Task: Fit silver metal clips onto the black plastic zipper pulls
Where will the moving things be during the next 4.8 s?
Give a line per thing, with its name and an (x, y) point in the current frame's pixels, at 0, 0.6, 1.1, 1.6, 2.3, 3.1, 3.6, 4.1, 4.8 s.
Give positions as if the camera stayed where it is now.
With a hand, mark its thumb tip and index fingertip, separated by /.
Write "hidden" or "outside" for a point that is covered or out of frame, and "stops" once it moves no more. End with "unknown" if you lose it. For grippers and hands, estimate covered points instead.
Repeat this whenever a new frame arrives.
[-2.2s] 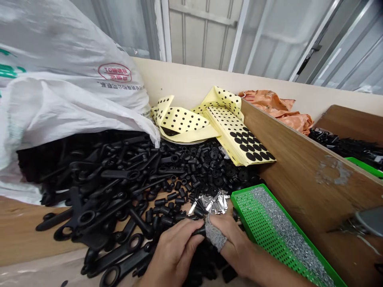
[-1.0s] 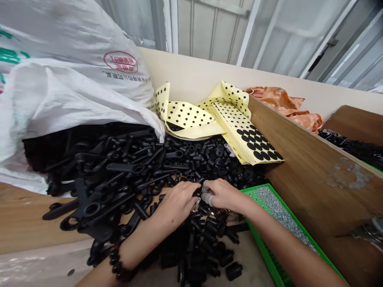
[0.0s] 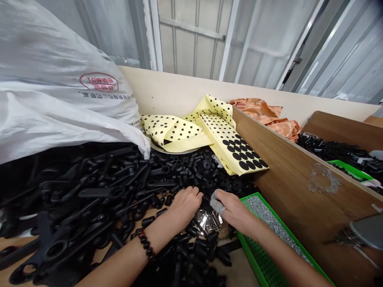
black plastic cylindrical part: hidden hidden (199, 195) (202, 217) (199, 237) (199, 247) (194, 255) (166, 242) hidden
left hand: (197, 202)/(200, 204) (203, 192)/(205, 191) (198, 188)/(199, 192) (203, 210)/(205, 214) (192, 241)/(201, 238) (191, 256)/(202, 251) (192, 259)/(196, 257) (166, 246)/(168, 240) (170, 212)/(174, 214)
right hand: (225, 209)/(221, 208) (231, 211)/(225, 205) (232, 215)/(222, 210) (222, 222)/(215, 224) (214, 242)/(208, 251) (210, 242)/(211, 265) (211, 272)/(207, 276) (212, 222)/(207, 226) (206, 230)/(201, 223)

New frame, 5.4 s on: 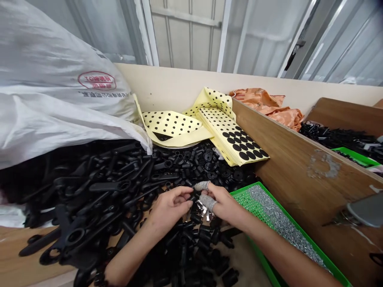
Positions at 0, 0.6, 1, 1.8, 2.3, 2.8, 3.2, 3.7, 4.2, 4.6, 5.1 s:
black plastic cylindrical part: (194, 197) (196, 218) (194, 230) (192, 252) (194, 248) (192, 252) (195, 255) (185, 255) (184, 263) stops
left hand: (190, 201)/(193, 193) (194, 217)/(195, 211) (197, 236)/(199, 223) (186, 259)/(196, 249) (192, 250)/(196, 251) (190, 256)/(200, 251) (187, 261)/(197, 253) (182, 258)/(189, 248) (178, 272)/(187, 259) (180, 266)/(186, 254) (181, 270)/(189, 259)
right hand: (205, 200)/(198, 198) (202, 210)/(201, 204) (209, 229)/(206, 236) (209, 252)/(209, 266) (207, 281)/(206, 265) (209, 260)/(211, 270) (204, 258)/(208, 268) (206, 267)/(207, 273) (203, 266)/(203, 277) (202, 282)/(200, 281) outside/(205, 280)

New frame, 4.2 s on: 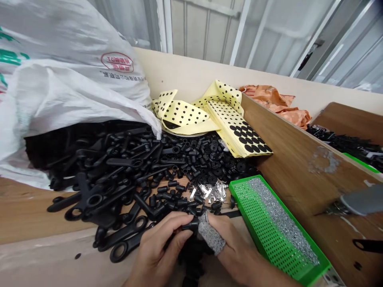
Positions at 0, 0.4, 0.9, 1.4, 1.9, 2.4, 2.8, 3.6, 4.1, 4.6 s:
black plastic cylindrical part: (191, 226) (189, 227) (191, 227) (191, 226) (191, 225) (190, 223) (189, 223) (190, 219) (181, 212) hidden
left hand: (186, 232)/(195, 222) (187, 228)/(193, 221) (189, 230)/(195, 225) (186, 231)/(194, 224) (190, 223)/(193, 220) (189, 223)/(192, 220) (188, 227)/(192, 221) (185, 223)/(193, 217) (179, 220)/(185, 212) (185, 178)/(191, 182)
right hand: (206, 231)/(206, 240) (205, 243)/(203, 243) (201, 251)/(207, 242) (203, 226)/(202, 238) (203, 240)/(202, 240) (205, 233)/(201, 237) (204, 231)/(207, 240) (204, 220)/(201, 227) (214, 195)/(208, 193) (207, 193)/(203, 190)

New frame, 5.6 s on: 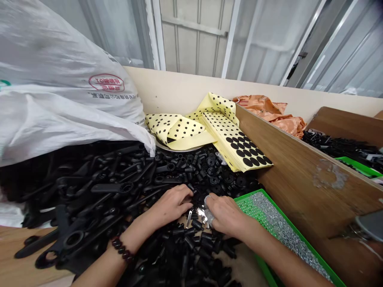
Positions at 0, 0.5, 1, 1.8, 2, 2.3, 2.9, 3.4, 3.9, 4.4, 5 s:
black plastic cylindrical part: hidden (193, 192) (198, 205) (190, 224) (191, 228) (194, 234) (169, 224) (167, 215) hidden hidden hidden
black plastic cylindrical part: hidden hidden hidden hidden hidden hidden hidden hidden hidden (185, 196) (181, 204)
left hand: (189, 201)/(192, 198) (190, 196)/(198, 192) (195, 204)/(201, 203) (190, 227)/(195, 220) (190, 232)/(195, 226) (192, 235)/(196, 230) (171, 227)/(176, 221) (165, 215)/(170, 216) (183, 198)/(185, 204) (183, 198)/(187, 195) (181, 209)/(186, 207)
right hand: (216, 213)/(210, 210) (221, 211)/(214, 207) (219, 215)/(211, 213) (207, 226)/(209, 239) (207, 233)/(207, 243) (210, 241)/(206, 247) (204, 217)/(201, 222) (196, 209)/(192, 206) (208, 205)/(202, 203) (207, 202)/(203, 202) (215, 205)/(211, 207)

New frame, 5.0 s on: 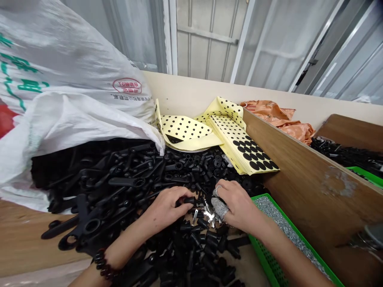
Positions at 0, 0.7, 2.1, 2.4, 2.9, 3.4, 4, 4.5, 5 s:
black plastic cylindrical part: (190, 201) (198, 203) (203, 222) (203, 230) (198, 235) (183, 241) (162, 214) hidden hidden
left hand: (189, 206)/(194, 204) (198, 204)/(199, 200) (203, 219)/(206, 220) (201, 228)/(204, 225) (197, 237)/(202, 233) (181, 245)/(187, 240) (161, 215)/(168, 211) (160, 211)/(167, 209) (172, 229)/(179, 219)
right hand: (222, 205)/(218, 206) (217, 211)/(203, 208) (224, 232)/(216, 233) (222, 243)/(217, 244) (214, 252)/(209, 253) (204, 239)/(201, 248) (207, 213)/(199, 214) (208, 213)/(202, 211) (237, 207)/(229, 204)

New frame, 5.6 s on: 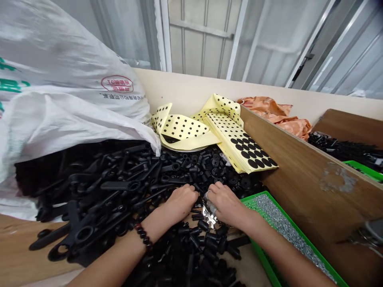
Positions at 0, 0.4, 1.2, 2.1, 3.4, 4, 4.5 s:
black plastic cylindrical part: hidden hidden (198, 188) (197, 188) (194, 221) (196, 253) (189, 249)
left hand: (192, 198)/(195, 204) (189, 193)/(192, 198) (197, 189)/(199, 185) (194, 186)/(193, 186) (192, 226)/(199, 221) (191, 260)/(202, 252) (189, 257)/(196, 244)
right hand: (217, 203)/(212, 204) (206, 208)/(203, 205) (210, 200)/(208, 198) (221, 199)/(215, 198) (206, 219)/(203, 231) (213, 245)/(209, 253) (213, 251)/(207, 260)

